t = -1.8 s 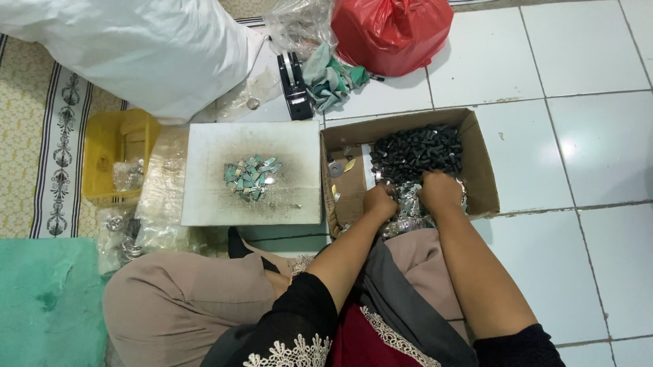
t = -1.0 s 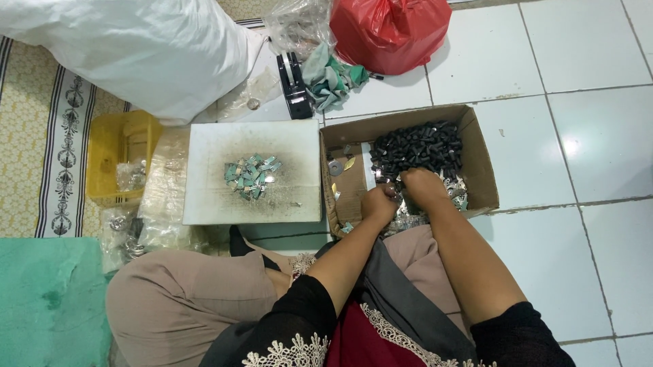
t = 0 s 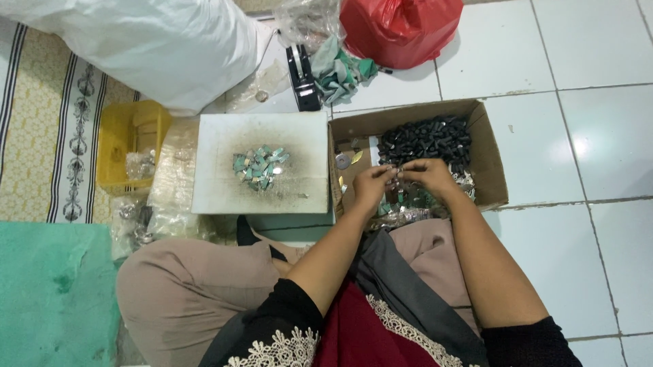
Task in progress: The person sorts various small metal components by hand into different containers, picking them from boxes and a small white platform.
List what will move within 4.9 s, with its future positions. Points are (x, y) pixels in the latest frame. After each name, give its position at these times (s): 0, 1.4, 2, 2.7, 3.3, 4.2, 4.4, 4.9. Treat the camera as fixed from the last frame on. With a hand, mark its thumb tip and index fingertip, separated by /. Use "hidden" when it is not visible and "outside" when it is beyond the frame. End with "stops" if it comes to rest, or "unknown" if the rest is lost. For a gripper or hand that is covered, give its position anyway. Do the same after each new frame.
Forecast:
small bunch of silver metal pieces: (395, 173) (381, 161) (281, 145) hidden hidden hidden hidden hidden
small bunch of silver metal pieces: hidden hidden hidden hidden (397, 185) (389, 194) stops
left hand: (396, 170)/(392, 166) (391, 160)/(384, 152) (281, 144)/(280, 136) (234, 142)/(227, 123) (388, 200)/(389, 194) (383, 205)/(385, 199) (384, 203)/(386, 197) (389, 206)/(388, 197)
right hand: (400, 173)/(401, 166) (424, 175)/(417, 154) (282, 151)/(288, 136) (305, 137)/(304, 123) (412, 188)/(405, 184) (398, 199)/(400, 187) (399, 197)/(398, 191) (434, 182)/(429, 174)

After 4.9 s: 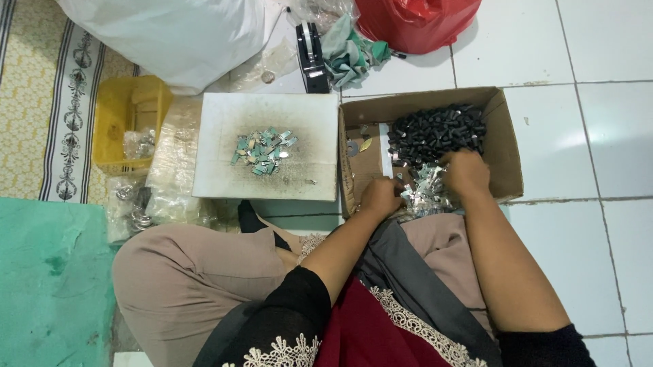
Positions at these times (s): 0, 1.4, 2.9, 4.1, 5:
small bunch of silver metal pieces: (399, 188) (401, 175) (403, 165) hidden hidden
left hand: (400, 199)/(399, 190) (405, 177)/(399, 180) (405, 170)/(399, 163) (310, 146)/(313, 127) (380, 162)/(377, 154)
right hand: (447, 175)/(442, 167) (406, 177)/(404, 169) (409, 168)/(411, 155) (386, 141)/(383, 127) (400, 153)/(399, 148)

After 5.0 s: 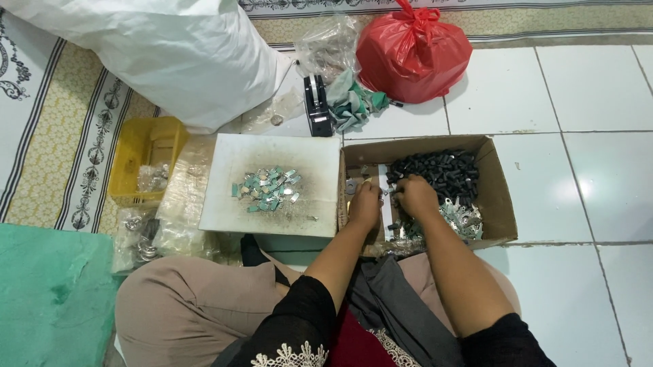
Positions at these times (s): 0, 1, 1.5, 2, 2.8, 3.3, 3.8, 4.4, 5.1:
small bunch of silver metal pieces: hidden (375, 198) (378, 202) (376, 202) (317, 192) (269, 184) hidden hidden hidden
left hand: (381, 202)/(377, 195) (376, 204)/(369, 193) (371, 195)/(369, 195) (366, 194)/(369, 196) (370, 209)/(366, 200) (260, 180)/(265, 175) (348, 193)/(357, 182) (397, 244)/(394, 233) (396, 242)/(392, 232)
right hand: (399, 195)/(399, 190) (385, 191)/(382, 184) (386, 201)/(383, 193) (379, 205)/(374, 193) (374, 201)/(374, 196) (276, 181)/(274, 170) (420, 193)/(418, 185) (402, 227)/(401, 222) (412, 240)/(400, 220)

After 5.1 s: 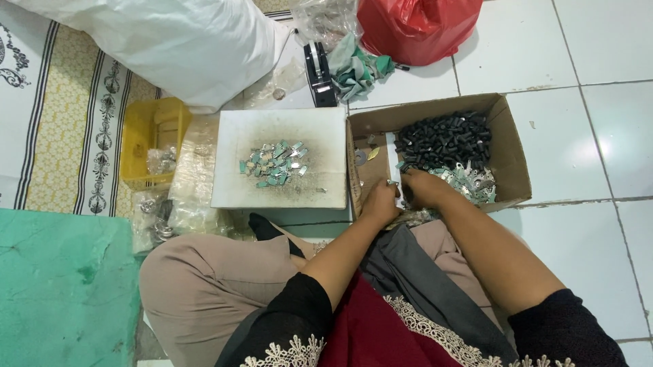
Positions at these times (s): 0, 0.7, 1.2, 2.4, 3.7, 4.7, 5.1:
left hand: (399, 207)/(395, 198) (388, 194)/(391, 192) (392, 206)/(391, 196) (394, 196)/(391, 188) (407, 200)/(398, 175) (391, 187)/(390, 181) (389, 185)/(389, 178)
right hand: (415, 205)/(403, 186) (415, 203)/(412, 190) (440, 176)/(438, 170) (412, 192)/(408, 170) (419, 175)/(413, 170) (414, 178)/(419, 172) (427, 176)/(419, 164)

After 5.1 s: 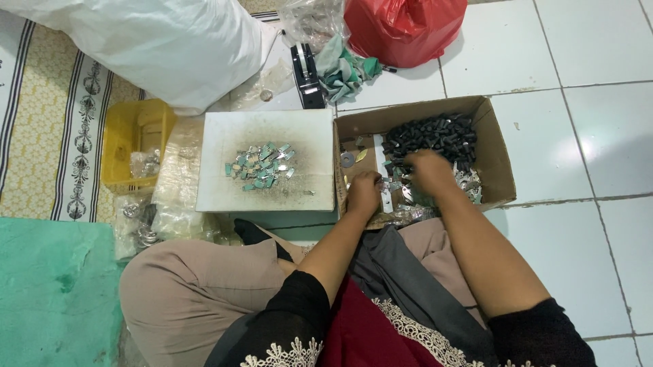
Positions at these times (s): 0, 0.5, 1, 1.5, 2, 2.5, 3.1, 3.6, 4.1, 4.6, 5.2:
small bunch of silver and green metal pieces: (381, 183) (379, 184) (376, 181) (368, 175) (366, 174) (390, 163) (268, 160) hidden hidden hidden hidden
left hand: (379, 185)/(379, 178) (378, 183)/(378, 176) (375, 179)/(375, 177) (366, 175)/(368, 172) (362, 172)/(364, 172) (387, 166)/(385, 159) (261, 162)/(257, 146) (264, 159)/(261, 144) (376, 188)/(375, 183) (369, 187)/(369, 186) (368, 186)/(370, 182)
right hand: (416, 176)/(408, 163) (400, 185)/(394, 180) (395, 179)/(388, 177) (396, 187)/(391, 179) (395, 191)/(394, 184) (395, 173)/(398, 165) (283, 170)/(284, 157) (331, 147)/(328, 135) (384, 187)/(383, 181) (384, 194)/(384, 187) (389, 181)/(391, 174)

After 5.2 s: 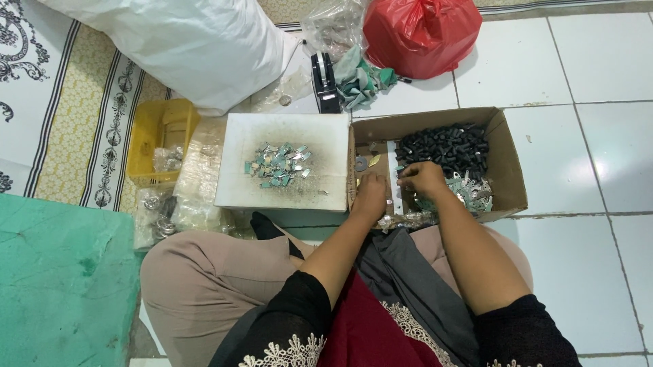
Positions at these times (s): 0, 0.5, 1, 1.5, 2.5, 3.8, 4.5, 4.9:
left hand: (379, 189)/(381, 185) (371, 192)/(370, 195) (374, 196)/(375, 198) (374, 193)/(374, 195) (388, 186)/(393, 189) (335, 166)/(342, 149) (363, 179)/(365, 171) (265, 178)/(262, 173)
right hand: (400, 184)/(401, 178) (390, 202)/(386, 195) (390, 203)/(388, 196) (394, 197)/(387, 187) (398, 186)/(399, 178) (422, 158)/(417, 150) (415, 190)/(417, 189) (320, 150)/(320, 144)

